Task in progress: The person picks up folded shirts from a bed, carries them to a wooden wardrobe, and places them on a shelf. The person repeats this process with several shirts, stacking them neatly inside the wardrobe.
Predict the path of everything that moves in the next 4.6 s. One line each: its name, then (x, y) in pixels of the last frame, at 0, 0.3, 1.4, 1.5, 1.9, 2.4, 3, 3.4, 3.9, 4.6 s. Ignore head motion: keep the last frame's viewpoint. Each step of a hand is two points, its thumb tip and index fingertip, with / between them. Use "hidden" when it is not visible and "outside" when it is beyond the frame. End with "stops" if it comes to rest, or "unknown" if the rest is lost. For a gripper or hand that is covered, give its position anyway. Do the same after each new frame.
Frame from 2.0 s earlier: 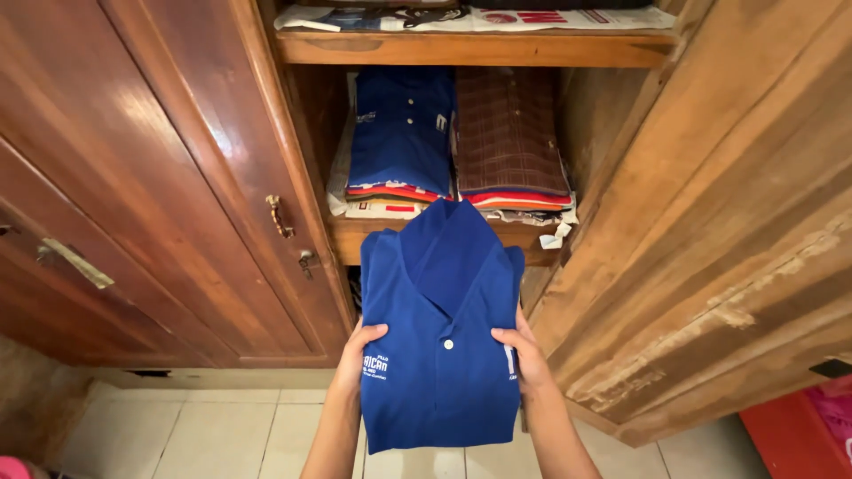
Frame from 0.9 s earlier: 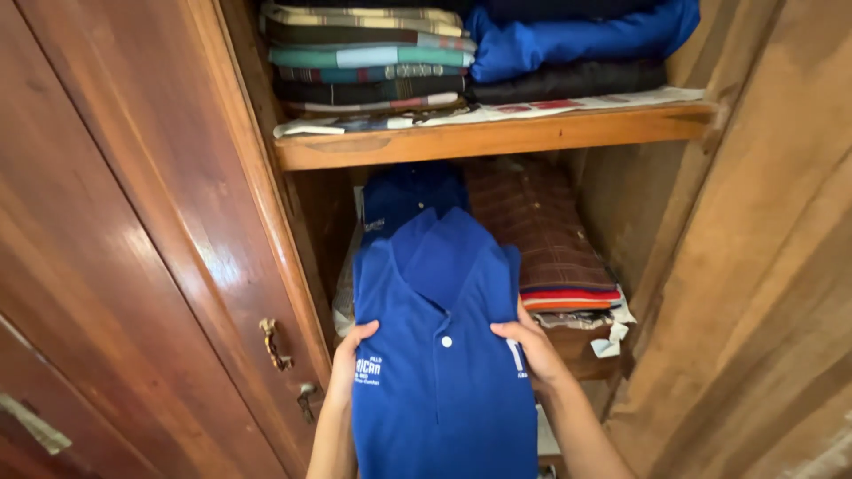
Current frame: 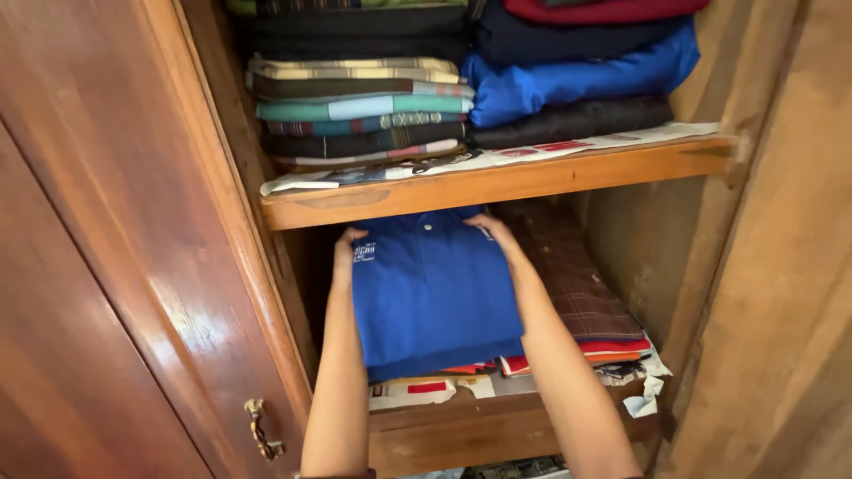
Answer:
folded royal blue polo shirt: (430, 277) (429, 292) (425, 288) (425, 287) (422, 298) (426, 298) (428, 299) (418, 280) (431, 293) (425, 299)
left hand: (365, 230)/(373, 229) (369, 253)/(371, 232) (394, 356)/(392, 353) (391, 362)/(387, 357) (376, 375)/(380, 357) (380, 397)/(373, 403) (435, 380)/(443, 353) (358, 278)/(374, 258) (384, 294)/(368, 267) (383, 413)/(357, 368)
right hand: (470, 221)/(462, 226) (457, 240)/(466, 215) (437, 343)/(418, 319) (437, 369)/(416, 329) (466, 361)/(426, 342) (513, 374)/(500, 342) (440, 340)/(421, 320) (435, 326)/(418, 314) (492, 353)/(450, 321) (575, 383)/(583, 339)

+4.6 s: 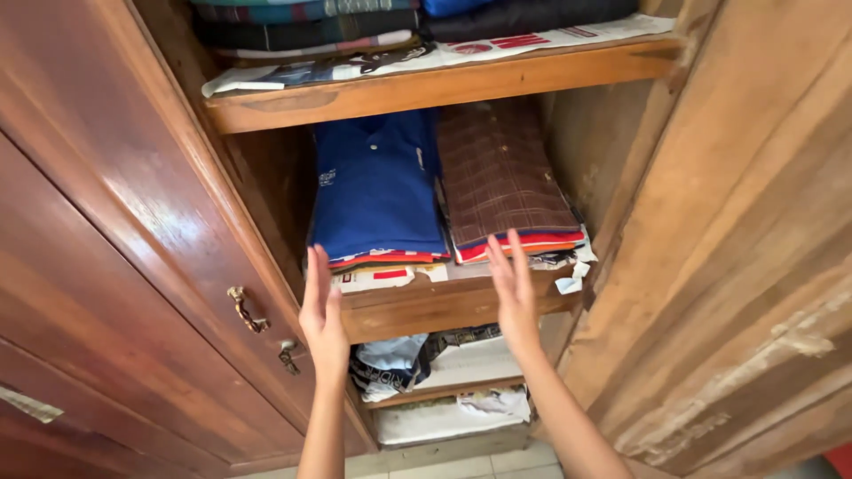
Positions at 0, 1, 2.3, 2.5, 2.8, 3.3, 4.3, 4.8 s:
left hand: (336, 286)/(312, 250) (478, 405)/(477, 352) outside outside outside outside outside outside
right hand: (499, 265)/(514, 228) (695, 411)/(681, 363) outside outside unknown

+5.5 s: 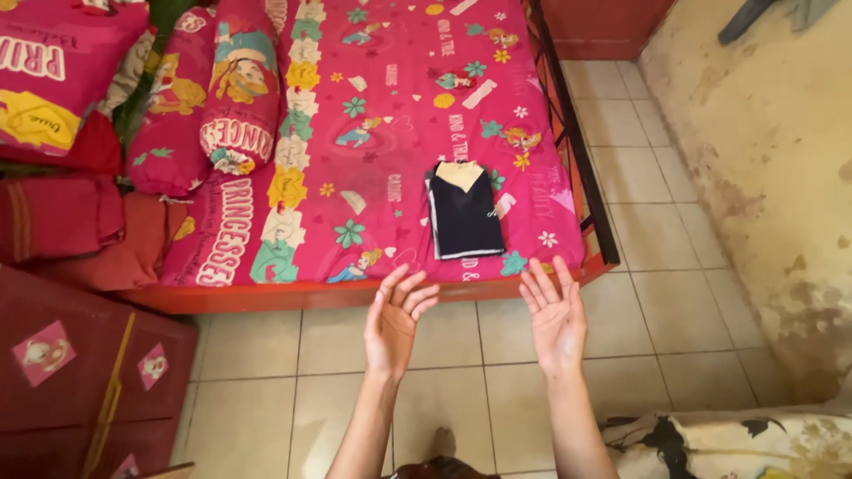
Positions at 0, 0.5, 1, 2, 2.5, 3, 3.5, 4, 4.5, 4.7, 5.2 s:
folded navy cream-collared polo bundled with a white shirt: (465, 209) (465, 209) (465, 209) (465, 209) (475, 180) (472, 188) (477, 187) (474, 187) (470, 181) stops
left hand: (378, 291)/(407, 266) (410, 245)/(424, 232) (422, 167)/(432, 159) (433, 151)/(437, 150) (458, 190)/(441, 189) (471, 200)/(448, 188) (479, 194)/(447, 182) (461, 191)/(455, 210) (449, 183)/(455, 195) stops
right hand: (578, 284)/(556, 257) (582, 245)/(559, 227) (575, 178)/(552, 168) (516, 161)/(511, 162) (498, 176)/(507, 169) (493, 196)/(505, 197) (497, 193)/(511, 188) (499, 182)/(501, 197) (505, 171)/(505, 190) (508, 171)/(514, 191) (517, 162)/(496, 177)

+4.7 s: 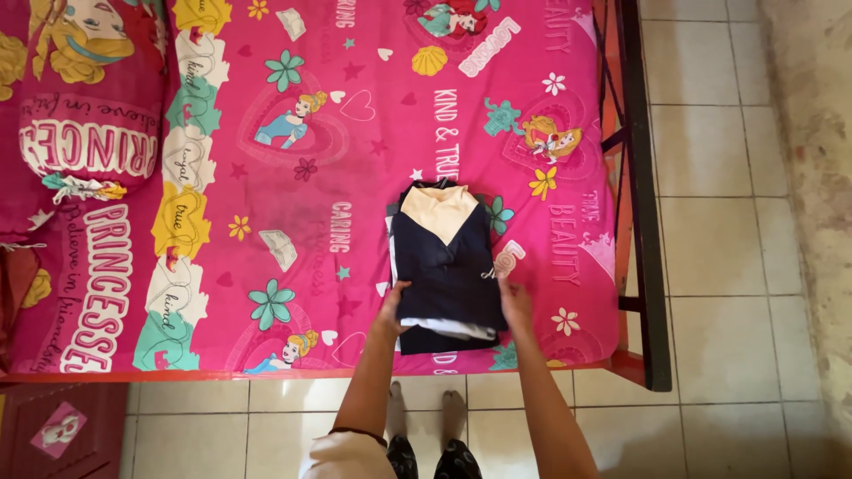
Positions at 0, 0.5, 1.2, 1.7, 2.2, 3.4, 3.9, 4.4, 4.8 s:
folded navy cream-collared polo bundled with a white shirt: (445, 259) (443, 261) (438, 272) (426, 277) (428, 346) outside outside outside outside
left hand: (410, 281)/(420, 289) (409, 281)/(420, 286) (398, 279)/(401, 268) (373, 303)/(367, 268) (361, 413)/(348, 364) outside outside outside outside
right hand: (499, 270)/(507, 281) (514, 261)/(482, 263) (467, 277)/(474, 253) (464, 301)/(477, 258) (486, 433)/(483, 361) outside outside outside outside

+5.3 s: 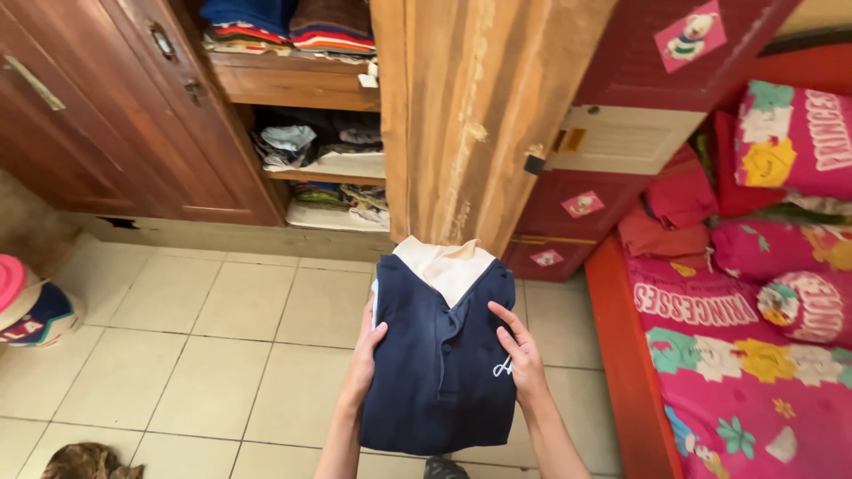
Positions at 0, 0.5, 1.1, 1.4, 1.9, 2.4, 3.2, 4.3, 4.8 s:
folded navy cream-collared polo bundled with a white shirt: (441, 346) (437, 292) (401, 257) (350, 229) (288, 194) (277, 151) (286, 77) outside (341, 0)
left hand: (384, 324)/(381, 291) (380, 285)/(367, 236) (341, 244)/(345, 218) (281, 214)/(299, 193) (222, 172)/(249, 155) (209, 128)/(241, 116) (214, 49)/(249, 41) outside outside
right hand: (498, 332)/(490, 308) (487, 279)/(471, 230) (448, 246)/(436, 196) (398, 221)/(392, 171) (340, 194)/(345, 149) (328, 155)/(336, 110) (334, 82)/(338, 35) outside outside

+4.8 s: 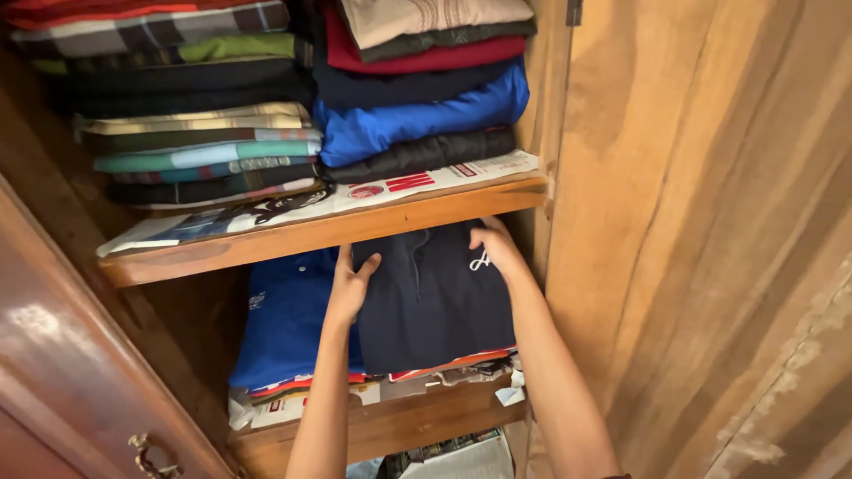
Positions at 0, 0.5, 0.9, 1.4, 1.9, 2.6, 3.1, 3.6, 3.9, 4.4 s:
folded navy cream-collared polo bundled with a white shirt: (433, 286) (428, 279) (418, 263) (421, 257) stops
left hand: (380, 257)/(359, 227) (387, 257)/(352, 239) (382, 293)/(369, 278) (393, 294)/(377, 261) (438, 241)/(430, 217) (432, 243)/(421, 217) (390, 340)/(361, 314) outside/(384, 440) outside/(416, 470) outside
right hand: (476, 241)/(468, 214) (462, 243)/(481, 222) (473, 276)/(484, 249) (455, 285)/(461, 259) (432, 284)/(444, 254) (424, 292)/(438, 262) (454, 341)/(463, 308) (594, 429)/(575, 387) outside/(613, 431) outside

